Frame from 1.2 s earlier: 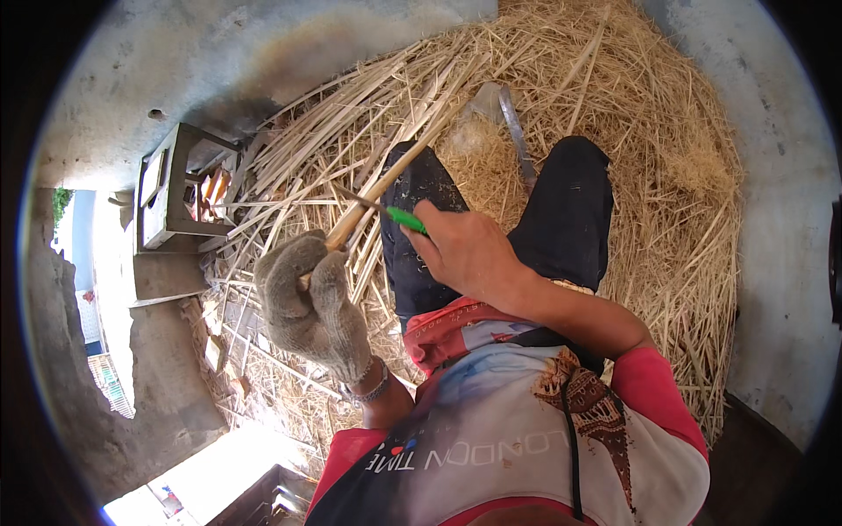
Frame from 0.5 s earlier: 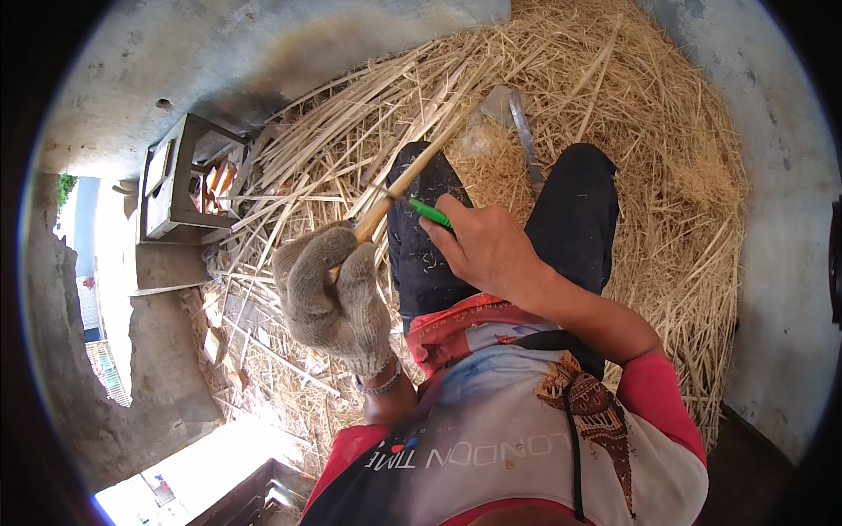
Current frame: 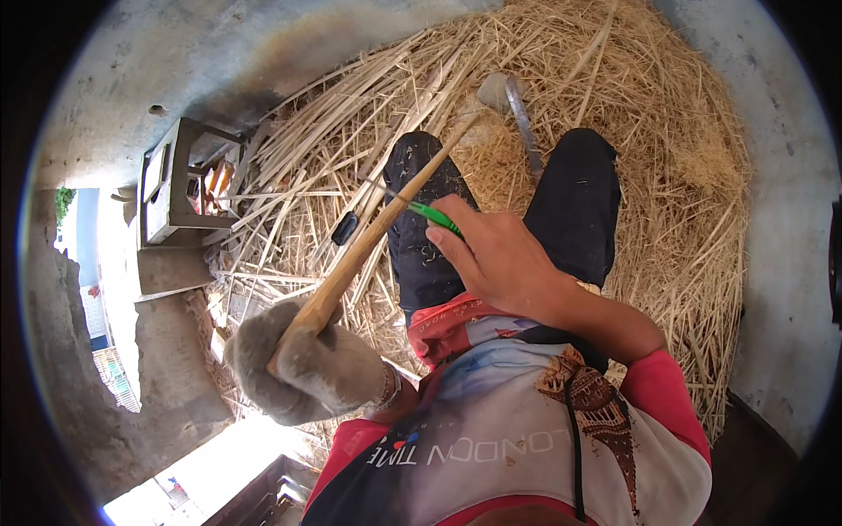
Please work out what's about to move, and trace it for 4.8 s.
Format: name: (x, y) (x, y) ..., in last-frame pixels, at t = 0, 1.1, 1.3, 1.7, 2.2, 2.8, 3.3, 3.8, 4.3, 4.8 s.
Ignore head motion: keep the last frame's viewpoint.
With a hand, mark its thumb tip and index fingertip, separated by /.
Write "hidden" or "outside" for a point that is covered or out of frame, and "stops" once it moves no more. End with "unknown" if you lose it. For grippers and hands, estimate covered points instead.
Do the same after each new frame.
long bamboo stick: (374, 233) (386, 237) (393, 241) (405, 232) (406, 204) (404, 205) (401, 209) (392, 206) (392, 199) (391, 194)
green-handled knife: (418, 208) (405, 228) (427, 206) (427, 208) (431, 189) (450, 170) (432, 181) (441, 165) (469, 153) (441, 151)
left hand: (275, 316)/(280, 304) (251, 303)/(291, 279) (261, 310)/(309, 292) (292, 336)/(320, 301) (222, 311)/(288, 292) (220, 303)/(284, 287) (208, 305)/(279, 286) (215, 294)/(269, 281) (207, 306)/(279, 292) (206, 309)/(274, 283)
right hand: (430, 238)/(444, 223) (426, 244)/(443, 238) (442, 225)/(458, 218) (449, 221)/(459, 211) (442, 207)/(456, 200) (454, 185)/(465, 182) (450, 201)/(460, 195) (448, 182)/(458, 179) (464, 172)/(472, 168) (448, 162)/(459, 156)

